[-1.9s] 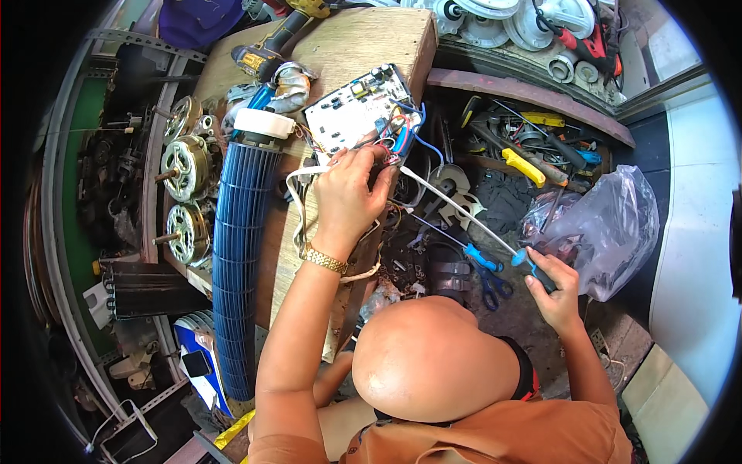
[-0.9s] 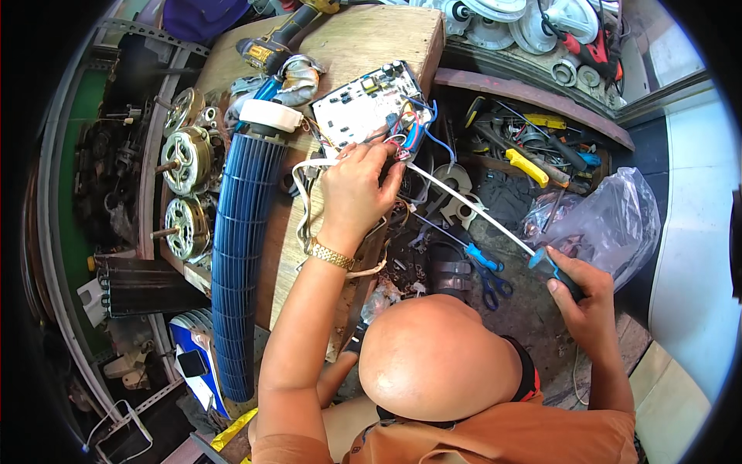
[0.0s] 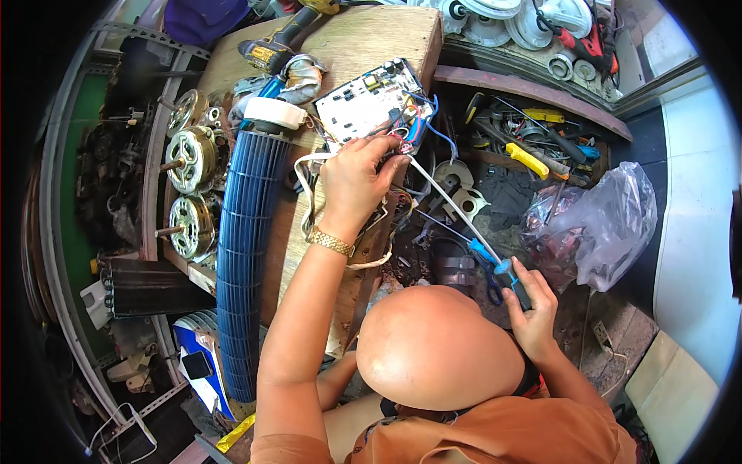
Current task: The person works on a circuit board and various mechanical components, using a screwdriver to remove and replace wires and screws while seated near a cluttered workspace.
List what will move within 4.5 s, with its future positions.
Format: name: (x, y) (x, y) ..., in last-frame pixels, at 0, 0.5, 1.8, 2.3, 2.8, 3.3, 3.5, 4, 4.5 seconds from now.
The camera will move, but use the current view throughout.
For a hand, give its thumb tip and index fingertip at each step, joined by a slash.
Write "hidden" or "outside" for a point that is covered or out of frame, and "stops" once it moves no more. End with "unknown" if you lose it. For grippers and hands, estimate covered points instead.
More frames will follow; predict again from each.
long blue-handled screwdriver: (478, 235) (472, 241) (449, 210) (445, 202) (448, 202) (447, 194) (453, 201) (433, 51) (429, 74)
white circuit board with wires: (373, 107) (366, 109) (366, 105) (367, 99) (373, 90) (373, 92) (376, 98) (391, 87) (375, 107)
white display strip with white cable: (308, 197) (308, 197) (308, 197) (308, 197) (308, 197) (308, 197) (308, 197) (308, 197) (373, 223)
left hand: (401, 159)/(392, 144) (401, 158)/(389, 144) (400, 150)/(387, 141) (398, 130)/(387, 138) (388, 126)/(385, 129) (383, 120)/(383, 128) (395, 123)/(386, 130) (410, 116)/(401, 121) (260, 178)/(277, 174)
right hand: (506, 294)/(513, 261) (493, 303)/(503, 266) (462, 247)/(466, 223) (454, 236)/(458, 213) (461, 241)/(462, 215) (455, 229)/(459, 210) (461, 236)/(466, 219) (416, 89)/(438, 66) (404, 100)/(422, 89)

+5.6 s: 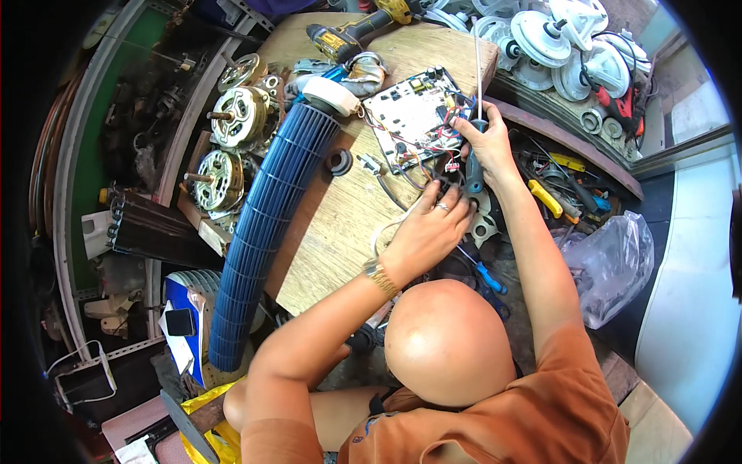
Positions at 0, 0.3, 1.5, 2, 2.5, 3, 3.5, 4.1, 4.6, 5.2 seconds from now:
long blue-handled screwdriver: (479, 107) (479, 100) (482, 135) (464, 91) (324, 89) (399, 62) (474, 192) (486, 198) (513, 194) (404, 53)
white circuit board with wires: (417, 118) (418, 117) (419, 119) (419, 119) (419, 119) (419, 119) (419, 119) (419, 119) (420, 121) (398, 129)
white display strip with white cable: (388, 230) (358, 209) (314, 249) (280, 255) (315, 241) stops
left hand: (449, 224)/(463, 208) (439, 230)/(438, 227) (226, 196)/(246, 182) (371, 203)/(387, 191) (384, 218)/(383, 198) (397, 168)/(397, 160) (380, 163)/(379, 161) (389, 165)/(386, 161) (405, 176)/(393, 160) (349, 125)/(349, 128)
right hand: (450, 121)/(468, 107) (449, 121)/(468, 107) (446, 169)/(467, 153) (435, 134)/(452, 104) (306, 114)/(313, 105) (397, 83)/(402, 73) (512, 234)/(491, 202) (533, 242)/(508, 211) (550, 222)/(533, 197) (418, 112)/(422, 88)

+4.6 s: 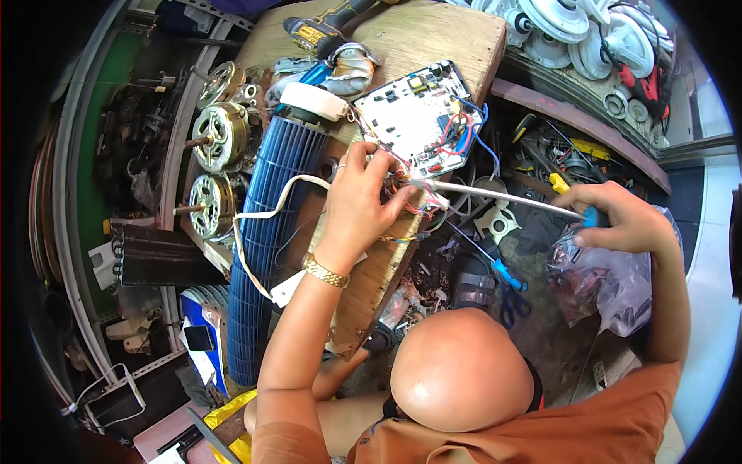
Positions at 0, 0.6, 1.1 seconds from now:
long blue-handled screwdriver: (533, 204) (384, 42) (397, 31)
white circuit board with wires: (417, 119) (390, 136) (384, 93)
left hand: (407, 186)/(391, 169) (330, 140)/(330, 143) (324, 80)/(320, 79)
right hand: (575, 239)/(557, 208) (411, 115)/(414, 82) (427, 105)/(443, 62)

